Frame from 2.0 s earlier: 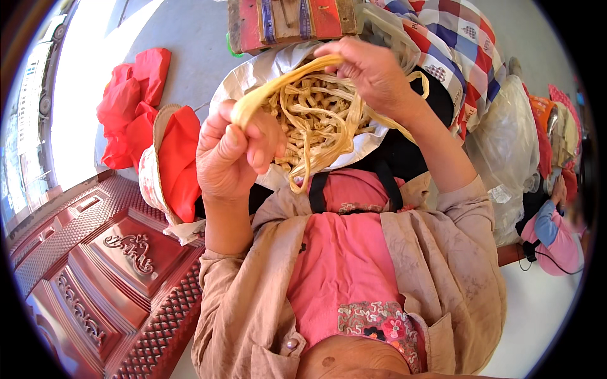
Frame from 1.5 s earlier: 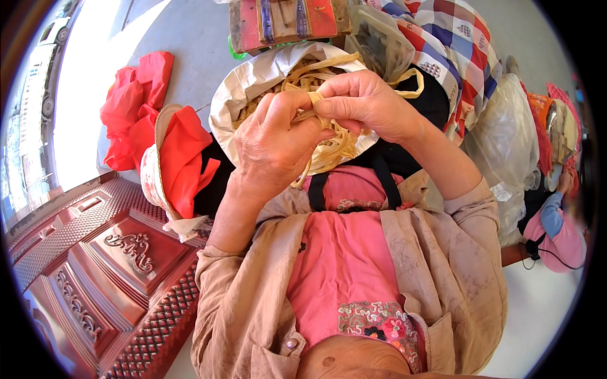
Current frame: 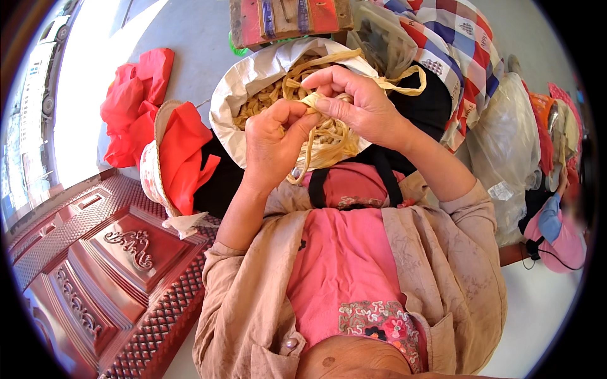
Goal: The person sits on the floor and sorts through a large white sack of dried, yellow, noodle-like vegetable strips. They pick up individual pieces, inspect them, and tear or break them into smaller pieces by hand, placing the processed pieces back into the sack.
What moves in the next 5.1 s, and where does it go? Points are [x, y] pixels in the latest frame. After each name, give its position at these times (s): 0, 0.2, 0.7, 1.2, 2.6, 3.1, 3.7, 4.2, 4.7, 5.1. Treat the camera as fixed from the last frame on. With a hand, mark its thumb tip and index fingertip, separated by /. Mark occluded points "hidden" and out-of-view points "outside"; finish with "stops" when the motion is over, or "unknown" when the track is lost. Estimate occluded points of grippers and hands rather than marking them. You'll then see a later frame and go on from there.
long yellow dried strip: [313, 101] [307, 102] [321, 111] [318, 143] [346, 6] [297, 71] [311, 108] [322, 123] [317, 108] [310, 108]
left hand: [314, 117]/[307, 114] [270, 101]/[273, 102] [304, 115]/[303, 85] [287, 134]/[286, 162] [246, 46]/[245, 46] [259, 94]/[283, 111] [324, 138]/[316, 122] [308, 110]/[306, 100] [322, 120]/[310, 118] [269, 104]/[271, 108]
right hand: [316, 104]/[304, 81] [339, 99]/[325, 81] [336, 118]/[344, 109] [348, 141]/[357, 134] [359, 15]/[356, 11] [331, 46]/[313, 29] [322, 123]/[319, 130] [340, 109]/[335, 110] [323, 107]/[306, 89] [348, 103]/[336, 92]

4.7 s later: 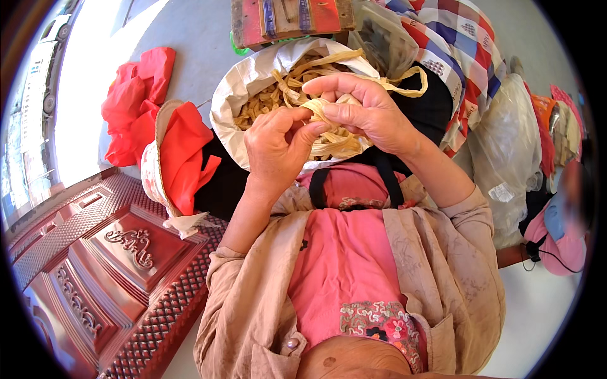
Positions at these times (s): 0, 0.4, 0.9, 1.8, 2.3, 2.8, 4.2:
long yellow dried strip: [319, 109] [312, 109] [323, 121] outside [308, 49] [262, 84] [311, 104]
left hand: [324, 121]/[312, 118] [271, 104]/[272, 108] [301, 119]/[294, 107] [264, 3]/[263, 3] [258, 62]/[262, 60] [190, 145]/[231, 156] [318, 130]/[302, 121]
right hand: [325, 108]/[309, 90] [350, 104]/[338, 93] [353, 129]/[361, 126] outside [339, 47]/[325, 36] [328, 56]/[313, 42] [317, 99]/[305, 79]

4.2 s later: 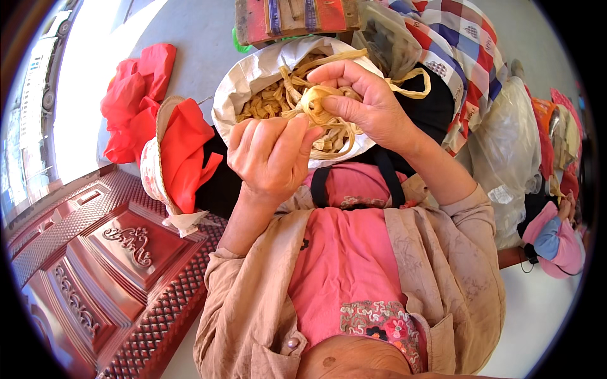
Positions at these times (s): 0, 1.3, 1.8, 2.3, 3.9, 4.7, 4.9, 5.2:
long yellow dried strip: [317, 102] [341, 118] [326, 119] [317, 130] [312, 2] [318, 109] [308, 107] [281, 130]
left hand: [323, 129]/[307, 120] [231, 122]/[237, 130] [298, 116]/[292, 87] [282, 130]/[282, 149] [261, 15]/[259, 14] [304, 118]/[311, 120] [264, 128]/[280, 144] [222, 167]/[244, 183]
right hand: [323, 97]/[311, 77] [366, 137]/[360, 122] [358, 122]/[356, 113] [350, 134]/[352, 124] [328, 3]/[336, 4] [324, 107]/[321, 96] [337, 105]/[341, 85] [321, 122]/[323, 111]

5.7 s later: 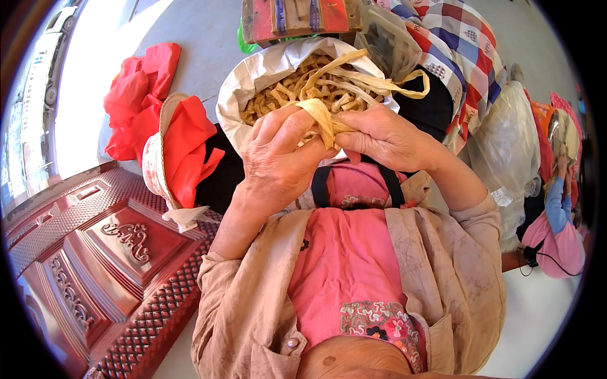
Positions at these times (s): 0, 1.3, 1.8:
long yellow dried strip: [321, 118] [319, 112] [303, 118]
left hand: [328, 153]/[325, 142] [321, 123]/[316, 120] [266, 108]/[268, 113]
right hand: [334, 140]/[327, 138] [323, 115]/[309, 94] [339, 131]/[337, 123]

